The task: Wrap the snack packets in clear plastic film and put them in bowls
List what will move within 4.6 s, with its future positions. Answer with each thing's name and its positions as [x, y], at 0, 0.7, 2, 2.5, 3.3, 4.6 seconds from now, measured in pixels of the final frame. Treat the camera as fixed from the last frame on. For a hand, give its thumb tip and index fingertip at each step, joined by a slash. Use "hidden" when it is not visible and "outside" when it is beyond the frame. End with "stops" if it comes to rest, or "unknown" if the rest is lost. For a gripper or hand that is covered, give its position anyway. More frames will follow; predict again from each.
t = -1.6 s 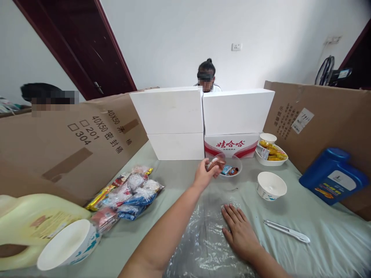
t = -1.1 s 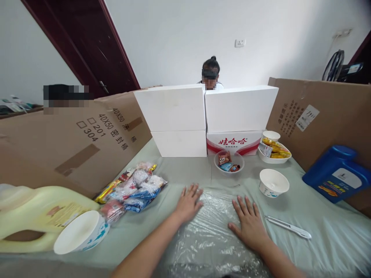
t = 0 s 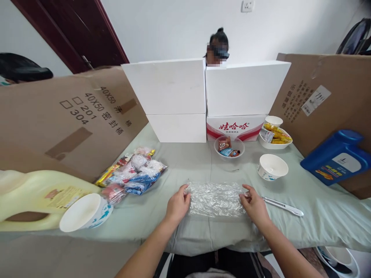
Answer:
clear plastic film sheet: [216, 200] [213, 200] [214, 199] [215, 197] [212, 194] [228, 219]
left hand: [188, 195]/[188, 187] [189, 191]/[189, 185] [180, 215]/[186, 215] [184, 191]/[187, 190] [185, 189]/[186, 190] [220, 213]/[224, 208]
right hand: [242, 195]/[242, 187] [236, 193]/[235, 186] [246, 218]/[241, 214] [243, 191]/[241, 191] [238, 189]/[239, 186] [258, 252]/[249, 249]

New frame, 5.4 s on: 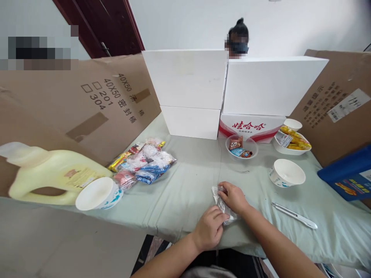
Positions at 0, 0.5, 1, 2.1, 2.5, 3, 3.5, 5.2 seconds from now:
clear plastic film sheet: [224, 206] [223, 193] [231, 219] [226, 208] [229, 198] [221, 199] [238, 197] [288, 173]
white utility knife: [295, 216] [295, 216] [295, 216] [295, 216] [295, 216] [295, 216] [295, 216] [283, 209]
blue snack packets: [151, 172] [151, 172] [151, 172] [151, 172] [151, 172] [151, 172] [151, 172] [168, 165]
left hand: [219, 223]/[230, 218] [219, 203]/[225, 195] [226, 219]/[233, 202] [225, 214]/[225, 213] [223, 213]/[225, 207] [207, 193]/[207, 189] [209, 194]/[211, 193] [166, 168]/[171, 165]
right hand: [221, 192]/[218, 186] [224, 221]/[219, 201] [238, 241]/[229, 230] [224, 194]/[226, 197] [234, 189]/[234, 184] [218, 210]/[217, 189] [241, 200]/[235, 191] [283, 216]/[278, 208]

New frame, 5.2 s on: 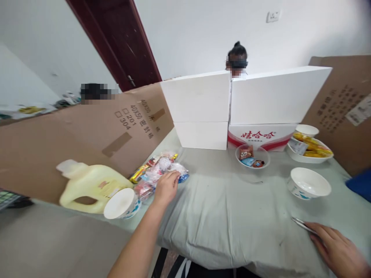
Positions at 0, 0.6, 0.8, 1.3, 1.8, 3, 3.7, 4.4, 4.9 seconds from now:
white utility knife: [307, 227] [243, 229] [270, 221] [325, 241] stops
blue snack packets: [181, 176] [233, 225] [234, 224] [241, 232] [246, 219] [243, 213] [251, 156] stops
clear plastic film sheet: [179, 170] [233, 216] [235, 216] [250, 227] [240, 219] [238, 233] [239, 238] [239, 215] [241, 212]
left hand: [180, 179]/[184, 176] [230, 229]/[226, 208] [228, 228]/[229, 213] [234, 218]/[238, 219] [211, 216]/[214, 210] [243, 223]/[246, 205] [260, 221]/[263, 221] [232, 214]/[233, 192] [216, 257]/[222, 235]
right hand: [308, 235]/[302, 226] [254, 232]/[239, 225] [283, 229]/[268, 223] [256, 234]/[250, 216] [281, 228]/[273, 211] [258, 234]/[256, 217] [258, 233]/[254, 215] [247, 212]/[251, 192] [274, 254]/[268, 230]

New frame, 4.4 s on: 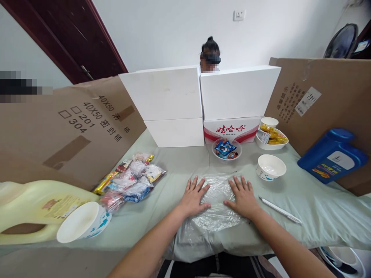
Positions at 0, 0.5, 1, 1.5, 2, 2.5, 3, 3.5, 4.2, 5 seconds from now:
clear plastic film sheet: [217, 205] [218, 201] [217, 202] [216, 202] [220, 199] [220, 199] [220, 197] [221, 196] [218, 194] [225, 196]
left hand: [211, 205]/[211, 185] [195, 249]/[201, 227] [189, 225]/[192, 227] [189, 208]/[189, 212] [191, 189]/[189, 199] [191, 197]/[193, 183] [192, 190]/[195, 190] [195, 189]/[198, 188] [192, 181]/[194, 181] [225, 207]/[225, 187]
right hand: [224, 201]/[227, 182] [247, 231]/[241, 212] [232, 220]/[225, 216] [245, 216]/[242, 210] [247, 192]/[245, 188] [245, 194]/[247, 187] [247, 189]/[244, 187] [246, 189]/[244, 187] [241, 182]/[241, 180] [239, 182]/[239, 179]

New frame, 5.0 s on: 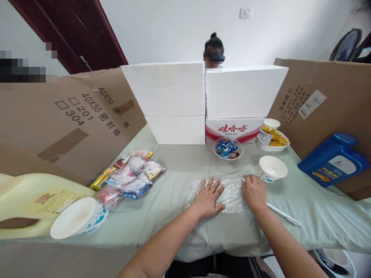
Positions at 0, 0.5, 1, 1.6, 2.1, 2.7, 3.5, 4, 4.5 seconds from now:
clear plastic film sheet: [225, 196] [220, 197] [221, 197] [216, 198] [214, 198] [224, 213] [217, 210] [218, 208] [215, 212]
left hand: [225, 207]/[225, 187] [205, 203]/[204, 183] [189, 210]/[195, 211] [189, 191]/[192, 192] [206, 200]/[208, 188] [211, 206]/[210, 197] [209, 227]/[212, 204] [216, 237]/[225, 229] [218, 242]/[224, 234]
right hand: [240, 183]/[240, 179] [236, 203]/[239, 186] [251, 217]/[246, 213] [244, 194]/[243, 194] [219, 208]/[217, 193] [249, 245]/[243, 225] [220, 199]/[217, 198] [216, 193]/[213, 188] [212, 196]/[210, 191]

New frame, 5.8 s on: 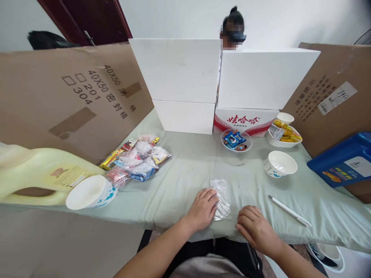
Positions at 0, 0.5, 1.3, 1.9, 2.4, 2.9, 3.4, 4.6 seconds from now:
clear plastic film sheet: [220, 199] [221, 200] [224, 203] [231, 207] [240, 227] [233, 204] [231, 199] [230, 203]
left hand: [214, 207]/[220, 202] [212, 203]/[218, 200] [219, 192]/[220, 194] [222, 193]/[223, 190] [241, 228]/[240, 208] [221, 207]/[229, 208] [224, 216]/[233, 209] [221, 214]/[228, 213]
right hand: [237, 225]/[236, 225] [235, 206]/[232, 199] [231, 201]/[229, 187] [254, 245]/[241, 237] outside/[246, 277] [233, 193]/[227, 194] [226, 181]/[223, 179] [224, 182]/[222, 182]

